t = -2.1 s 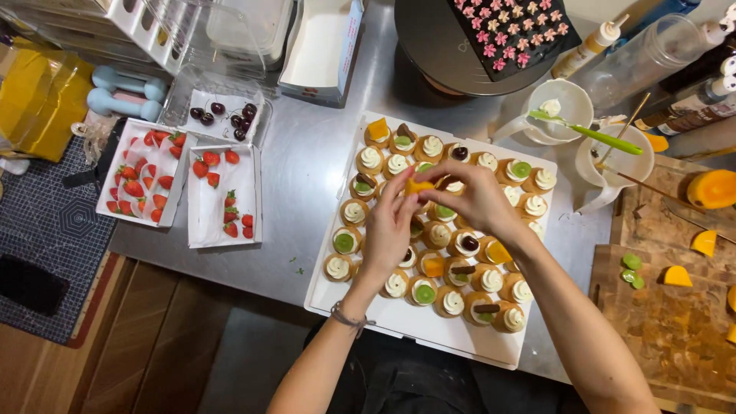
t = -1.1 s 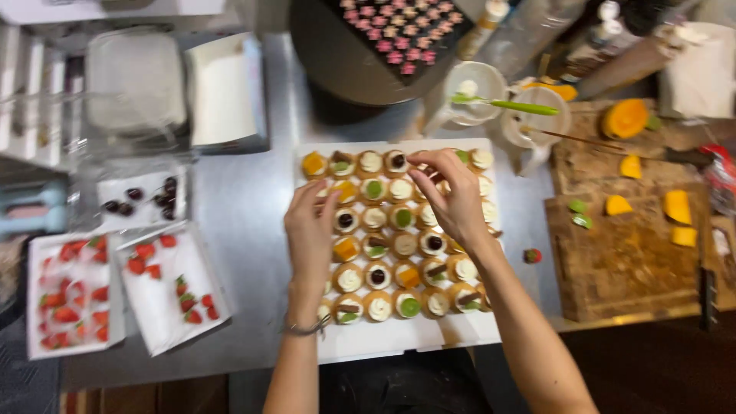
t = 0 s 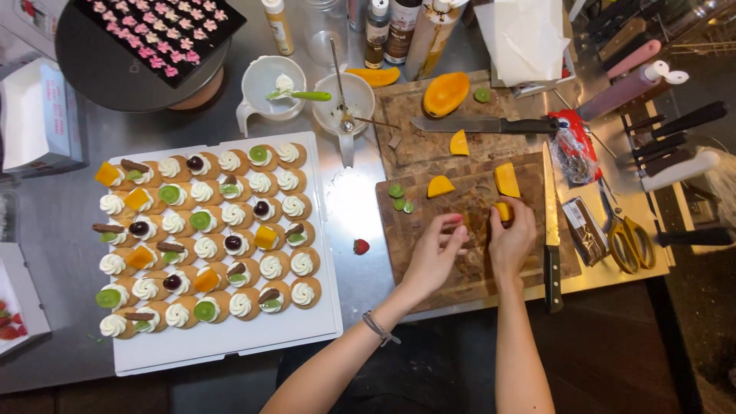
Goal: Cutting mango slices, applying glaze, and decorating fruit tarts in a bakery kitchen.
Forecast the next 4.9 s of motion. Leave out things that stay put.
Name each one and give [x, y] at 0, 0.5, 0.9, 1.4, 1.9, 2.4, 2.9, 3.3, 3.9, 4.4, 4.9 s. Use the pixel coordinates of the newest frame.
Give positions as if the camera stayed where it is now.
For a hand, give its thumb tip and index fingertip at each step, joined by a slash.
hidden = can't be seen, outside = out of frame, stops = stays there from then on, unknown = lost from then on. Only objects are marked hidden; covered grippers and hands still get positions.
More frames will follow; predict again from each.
square mango piece: [503, 212] [292, 259] [232, 280] [221, 236] [228, 227] [251, 235] [418, 228] [448, 217] stops
thin glaze brush: [373, 122] [373, 122] [356, 116] [310, 206] [278, 258] [388, 137] [366, 118] stops
long serrated knife with black handle: [551, 224] [551, 224] [551, 224] [551, 224] [551, 224] [551, 224] [543, 214] [558, 225] [462, 263] [457, 267] [455, 270]
left hand: [460, 229]/[457, 216] [289, 251]/[320, 242] [232, 276]/[254, 260] [214, 237]/[242, 217] [215, 231]/[242, 206] [233, 237]/[258, 212] [425, 232]/[420, 209] [457, 235]/[442, 206] [446, 231]/[451, 214] stops
right hand: [493, 208]/[507, 198] [361, 221]/[372, 201] [365, 99]/[365, 109] [354, 196]/[343, 203] [308, 263]/[313, 250] [411, 135]/[398, 131] [523, 245]/[558, 238] [544, 268]/[556, 269] [467, 314]/[474, 325] [461, 324]/[468, 339] [458, 322]/[463, 340]

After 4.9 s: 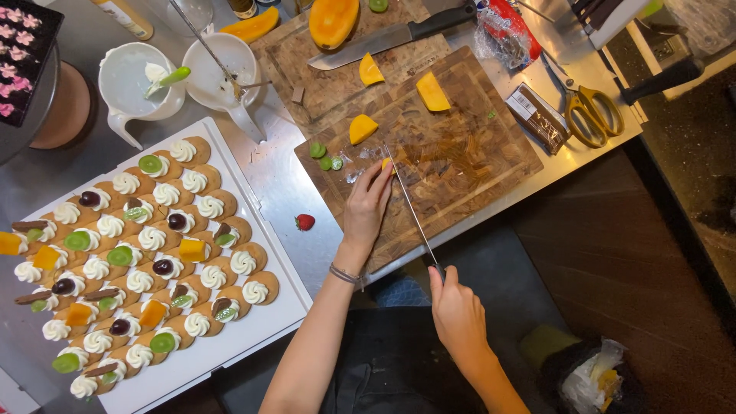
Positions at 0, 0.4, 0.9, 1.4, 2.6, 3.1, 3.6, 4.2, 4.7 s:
square mango piece: [388, 164] [386, 161] [397, 168] [296, 221] [137, 288] [107, 289] [106, 305] [159, 318] [94, 285]
thin glaze brush: [253, 85] [253, 85] [253, 85] [253, 85] [121, 237] [86, 235] [159, 123] [282, 62] [256, 61]
long serrated knife with black handle: [416, 219] [422, 225] [498, 141] [485, 155] stops
left hand: [392, 181]/[388, 162] [390, 180]/[387, 160] [405, 172]/[392, 152] [298, 211]/[302, 195] [159, 297]/[146, 262] [130, 295]/[110, 259] [126, 309]/[104, 273] [161, 332]/[157, 300] [102, 297]/[91, 272]
right hand: [431, 270]/[444, 285] [440, 283]/[457, 291] [497, 188]/[519, 191] [322, 138]/[335, 98] [111, 211]/[154, 216] [64, 205]/[121, 209] [156, 87]/[182, 116] [300, 55]/[321, 90] [98, 296]/[87, 278]

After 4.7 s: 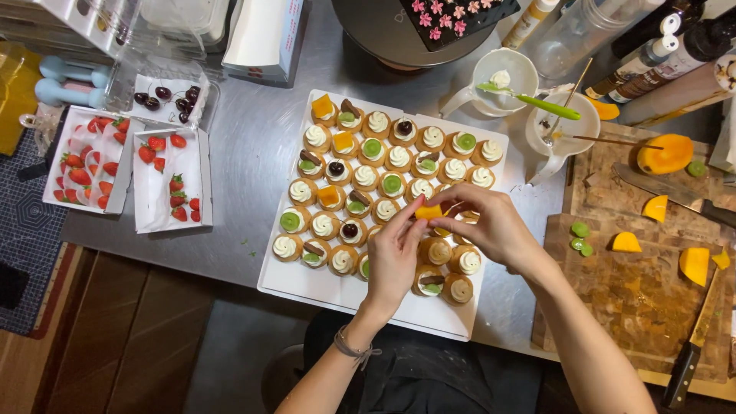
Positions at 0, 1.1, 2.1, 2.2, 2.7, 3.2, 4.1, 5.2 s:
square mango piece: [429, 212] [435, 141] [457, 131] stops
long serrated knife with black handle: [699, 331] [699, 331] [706, 325] [708, 332] outside outside outside outside
large mango wedge: [695, 265] [695, 265] [695, 265] [695, 265] outside [726, 287] outside outside
small mango trimming: [721, 260] [721, 260] [721, 260] [732, 267] outside outside [721, 270] [716, 297]
left hand: [424, 222]/[421, 197] [327, 214]/[320, 193] [707, 304]/[715, 263] [713, 289]/[732, 241] outside [735, 301]/outside outside outside
right hand: [435, 223]/[432, 204] [441, 144]/[443, 131] [674, 366]/[695, 370] [683, 373]/[703, 374] outside/[712, 403] outside/[735, 383] outside outside

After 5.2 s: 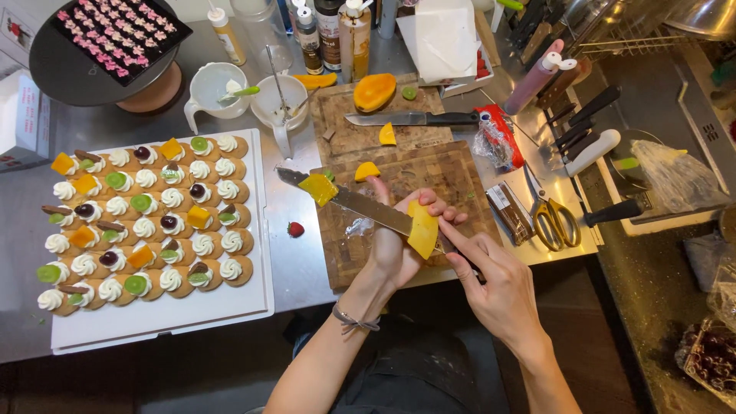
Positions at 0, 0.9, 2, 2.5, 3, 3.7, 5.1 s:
long serrated knife with black handle: [377, 213] [388, 211] [425, 211] [415, 219] [415, 221] [426, 213] [456, 207]
large mango wedge: [415, 215] [410, 244] [406, 199] [408, 195] [410, 194] [413, 199] [397, 230]
small mango trimming: [319, 187] [325, 186] hidden hidden hidden [409, 174] [409, 174]
strip of mango peel: [424, 233] [428, 249] [430, 241] [416, 241] [418, 240] [427, 229] [449, 201]
left hand: [365, 177]/[418, 206] [365, 179]/[459, 230] [411, 207]/[404, 185] [401, 203]/[401, 190] [402, 203]/[403, 192] [413, 203]/[415, 188] [395, 233]/[393, 217]
right hand: [447, 255]/[444, 220] [460, 257]/[456, 224] [447, 256]/[444, 246] [430, 261]/[432, 254] [429, 261]/[431, 254] [441, 251]/[441, 245] [399, 237]/[402, 225]

